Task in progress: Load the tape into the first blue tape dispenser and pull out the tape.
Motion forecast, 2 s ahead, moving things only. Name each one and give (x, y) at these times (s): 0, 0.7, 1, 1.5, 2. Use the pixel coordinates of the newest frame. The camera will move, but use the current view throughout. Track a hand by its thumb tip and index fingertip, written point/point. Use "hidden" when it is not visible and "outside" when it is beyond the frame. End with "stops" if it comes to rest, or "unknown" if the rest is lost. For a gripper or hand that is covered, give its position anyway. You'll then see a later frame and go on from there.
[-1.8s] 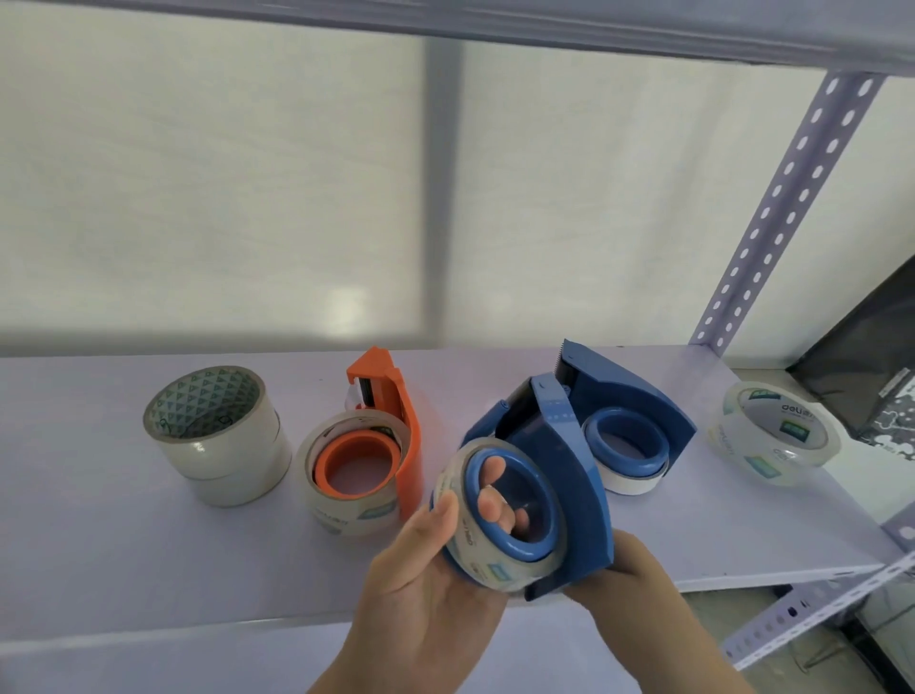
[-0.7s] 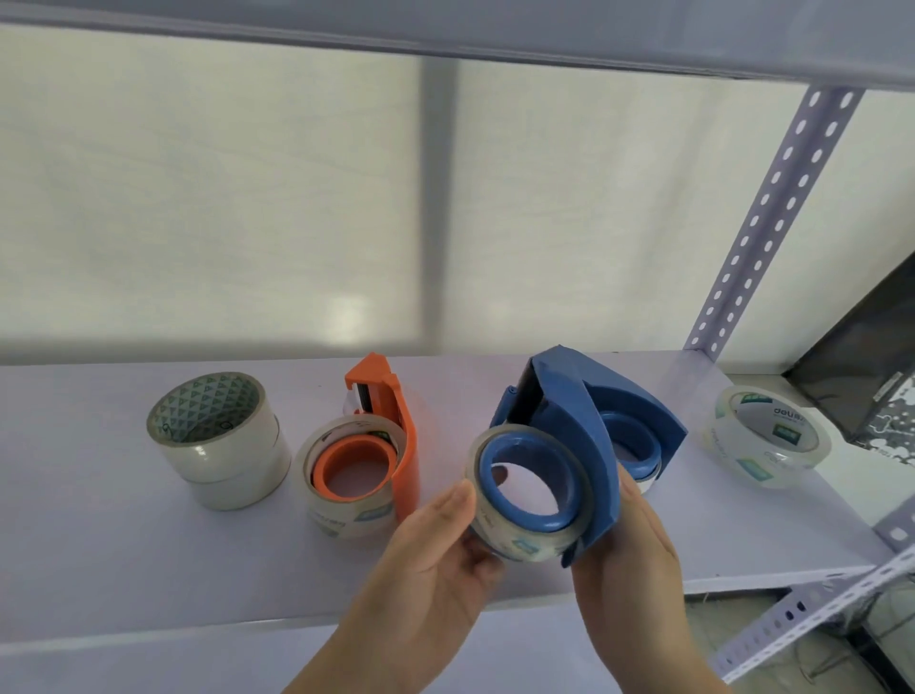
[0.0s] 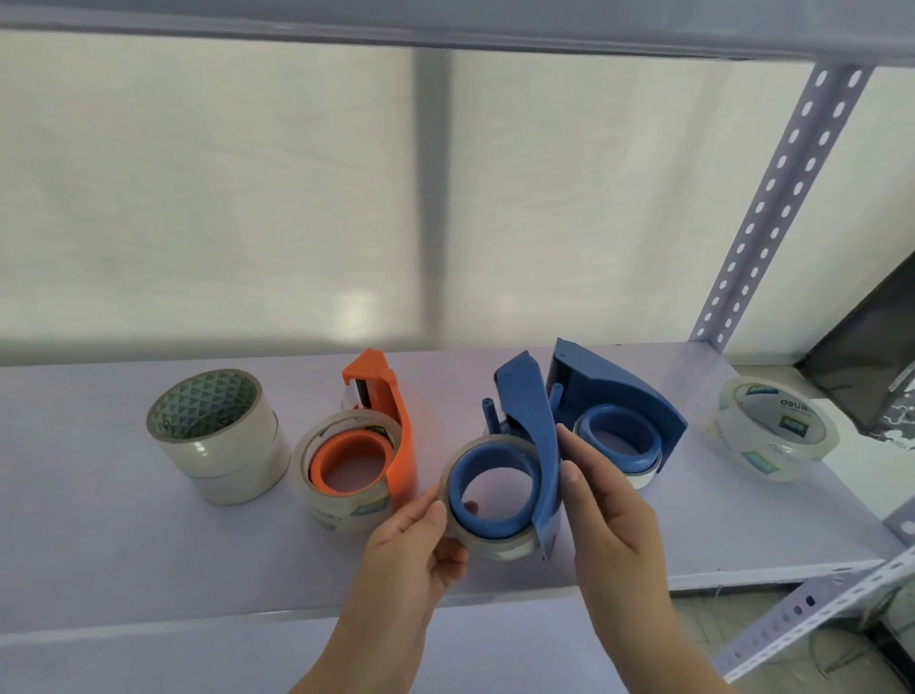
small blue tape dispenser with tape roll: (510, 461) (504, 431) (504, 425) stops
left hand: (446, 505)/(470, 489) (471, 484)/(451, 439) (497, 495)/(461, 439) (522, 501)/(492, 420) (652, 480)/(583, 414)
right hand: (566, 467)/(551, 424) (553, 452)/(548, 407) (550, 461)/(539, 405) (625, 479)/(604, 463) (651, 466)/(645, 435)

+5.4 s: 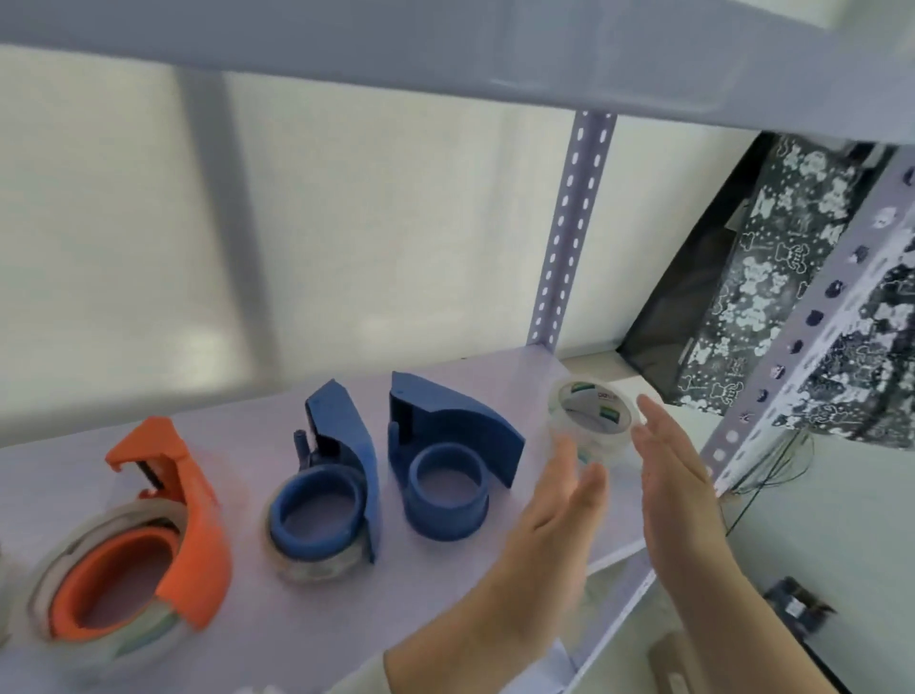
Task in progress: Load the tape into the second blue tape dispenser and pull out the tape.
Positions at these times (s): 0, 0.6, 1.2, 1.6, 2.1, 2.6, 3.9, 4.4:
large blue tape dispenser: (448, 454) (448, 454) (448, 454) (448, 454) (485, 400) (465, 436) (449, 471) (436, 503)
clear tape roll with green labels: (592, 421) (600, 416) (456, 452) (443, 474) (494, 475) (467, 520) (478, 555) (473, 578)
left hand: (597, 455)/(572, 411) (619, 408)/(551, 380) (496, 515)/(401, 433) (458, 499)/(388, 440) (503, 521)/(456, 441) (491, 530)/(494, 496) (480, 562)/(482, 527) (469, 557)/(475, 538)
right hand: (635, 425)/(634, 386) (627, 413)/(624, 395) (486, 471)/(501, 408) (470, 476)/(476, 444) (500, 485)/(505, 459) (492, 504)/(498, 480) (475, 482)/(474, 472) (454, 482)/(451, 492)

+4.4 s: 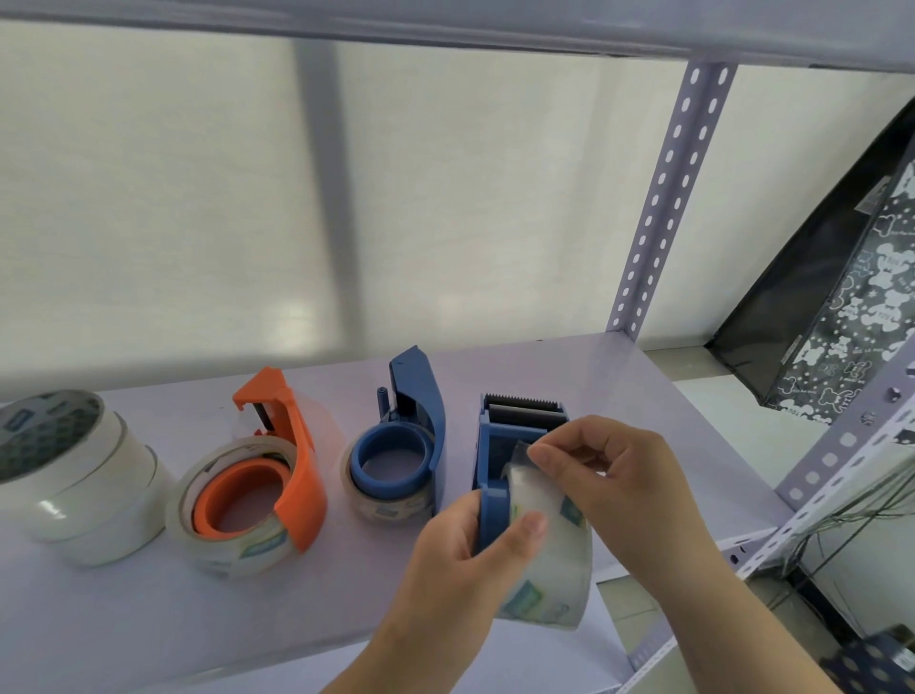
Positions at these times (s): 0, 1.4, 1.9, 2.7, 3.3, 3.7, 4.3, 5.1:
large blue tape dispenser: (515, 465) (501, 464) (480, 471) (542, 510) (560, 477) (553, 475) (543, 444) (556, 430)
clear tape roll with green labels: (548, 541) (524, 529) (528, 501) (610, 517) (636, 490) (645, 457) (625, 500) (567, 515)
left hand: (546, 518)/(551, 504) (527, 510)/(525, 491) (511, 490)/(520, 461) (554, 533)/(567, 509) (568, 499)/(580, 494) (531, 461)/(555, 454) (530, 460)/(560, 442) (639, 593)/(631, 496)
right hand: (532, 449)/(530, 457) (553, 436)/(608, 364) (535, 523)/(543, 496) (611, 528)/(652, 464) (604, 520)/(696, 469) (700, 462)/(720, 402) (683, 446)/(622, 433) (586, 474)/(566, 436)

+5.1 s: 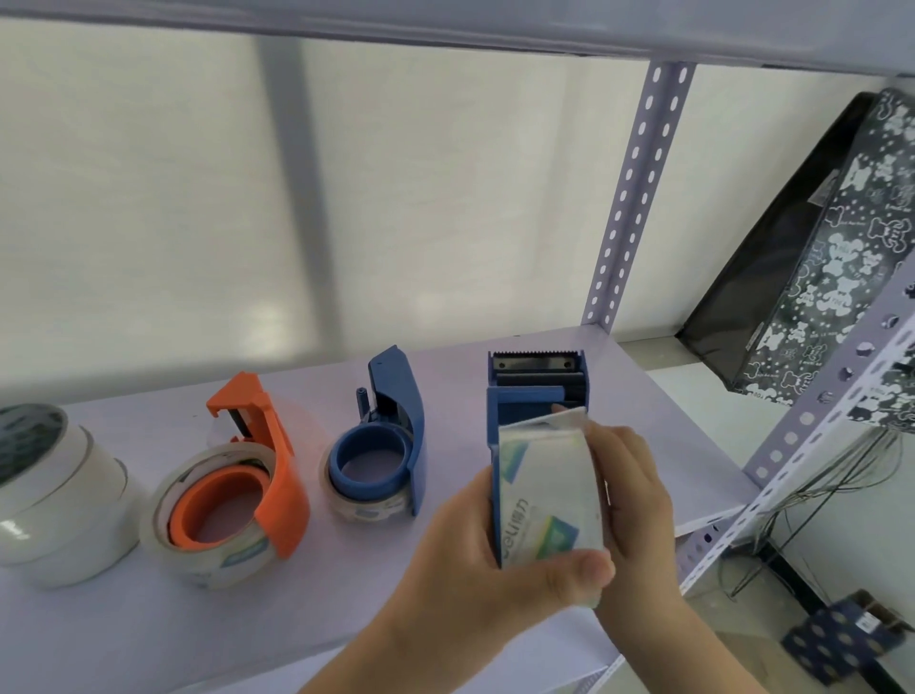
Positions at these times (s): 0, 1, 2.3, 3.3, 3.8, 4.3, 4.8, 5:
large blue tape dispenser: (535, 422) (535, 428) (565, 480) (580, 489) (562, 479) (569, 455) (561, 431) (574, 428)
clear tape roll with green labels: (548, 504) (555, 517) (580, 572) (535, 576) (519, 574) (516, 545) (524, 471) (543, 463)
left hand: (618, 574)/(607, 482) (608, 591)/(603, 498) (633, 677)/(613, 558) (600, 619)/(585, 559) (596, 622)/(574, 544) (550, 563)/(555, 516) (539, 456)/(553, 465) (530, 437)/(550, 448)
right hand: (565, 464)/(545, 427) (553, 442)/(575, 440) (570, 374)/(588, 380) (617, 353)/(627, 328) (619, 353)/(549, 395) (602, 399)/(556, 390) (609, 463)/(528, 445) (637, 451)/(557, 429)

